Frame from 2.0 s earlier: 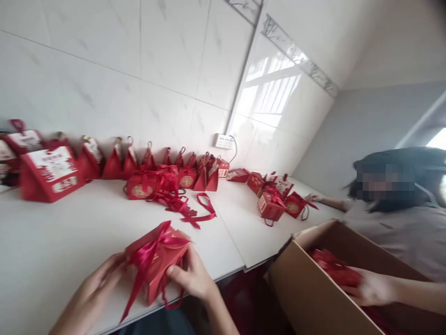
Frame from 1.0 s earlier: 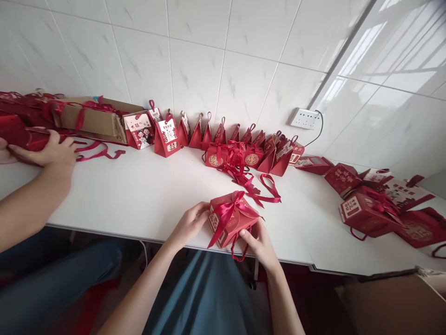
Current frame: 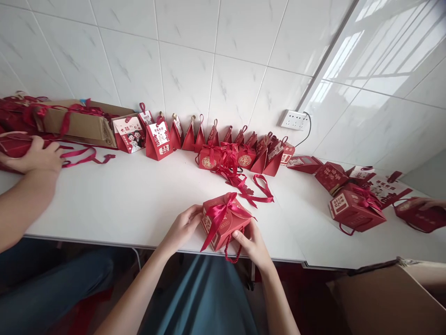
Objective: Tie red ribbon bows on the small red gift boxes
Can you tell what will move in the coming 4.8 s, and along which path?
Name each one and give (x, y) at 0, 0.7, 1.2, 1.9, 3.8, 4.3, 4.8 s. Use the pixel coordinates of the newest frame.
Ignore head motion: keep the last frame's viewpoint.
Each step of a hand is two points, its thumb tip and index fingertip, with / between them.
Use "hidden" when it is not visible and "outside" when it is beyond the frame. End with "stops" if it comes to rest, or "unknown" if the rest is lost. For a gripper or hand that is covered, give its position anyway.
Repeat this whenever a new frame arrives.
red gift box with ribbon bow and cord handle: (226, 221) (226, 223) (227, 220) (228, 220) (216, 232) stops
left hand: (206, 210)/(210, 212) (206, 210)/(210, 212) (206, 211)/(210, 211) (202, 208)/(208, 207) (193, 220)/(192, 207) (193, 221)/(197, 210) (194, 221)/(198, 213)

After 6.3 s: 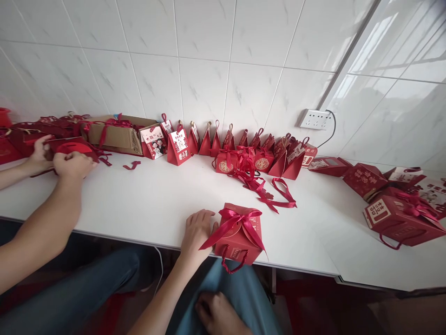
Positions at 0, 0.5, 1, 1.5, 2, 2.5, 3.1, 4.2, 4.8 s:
left hand: (212, 225)/(216, 219) (211, 228)/(215, 213) (217, 229)/(218, 211) (219, 218)/(226, 214) (234, 204)/(231, 212) (231, 207)/(228, 208) (235, 204)/(231, 209) (230, 206)/(228, 209) (229, 207)/(228, 213)
right hand: (199, 307)/(194, 316) (178, 316)/(182, 325) unknown

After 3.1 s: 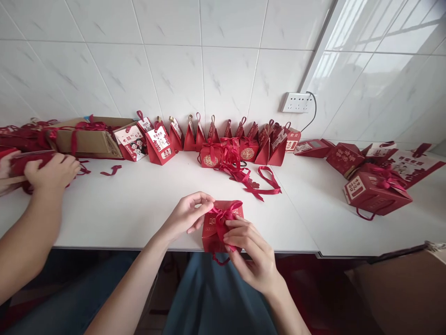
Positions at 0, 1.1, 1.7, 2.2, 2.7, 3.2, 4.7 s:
left hand: (215, 202)/(213, 206) (210, 203)/(210, 206) (210, 204)/(211, 209) (201, 203)/(195, 212) (209, 205)/(195, 220) (207, 207)/(194, 224) (210, 197)/(210, 196)
right hand: (232, 246)/(225, 248) (259, 238)/(251, 247) (236, 201)/(247, 216) (239, 203)/(246, 219) (241, 203)/(247, 220) (243, 204)/(246, 220) (270, 209)/(261, 234)

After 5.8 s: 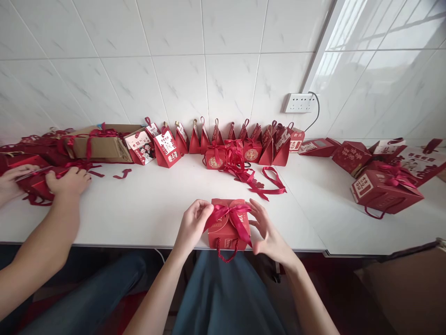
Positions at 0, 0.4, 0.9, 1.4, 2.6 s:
red gift box with ribbon bow and cord handle: (229, 224) (236, 220) (269, 218) (292, 218) outside
left hand: (212, 203)/(210, 212) (232, 212)/(233, 209) (310, 273)/(325, 271) (302, 244)/(321, 246) (411, 263)/(439, 241)
right hand: (251, 241)/(248, 200) (240, 239)/(262, 201) (256, 244)/(307, 217) unknown

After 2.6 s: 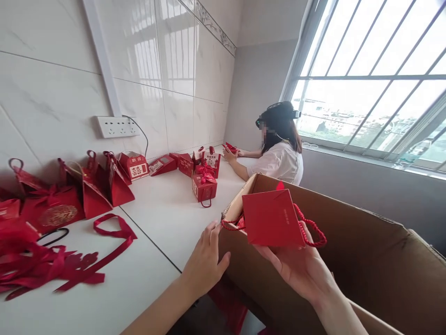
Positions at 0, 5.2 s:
right hand: (294, 222)/(271, 217) (154, 185)/(155, 181)

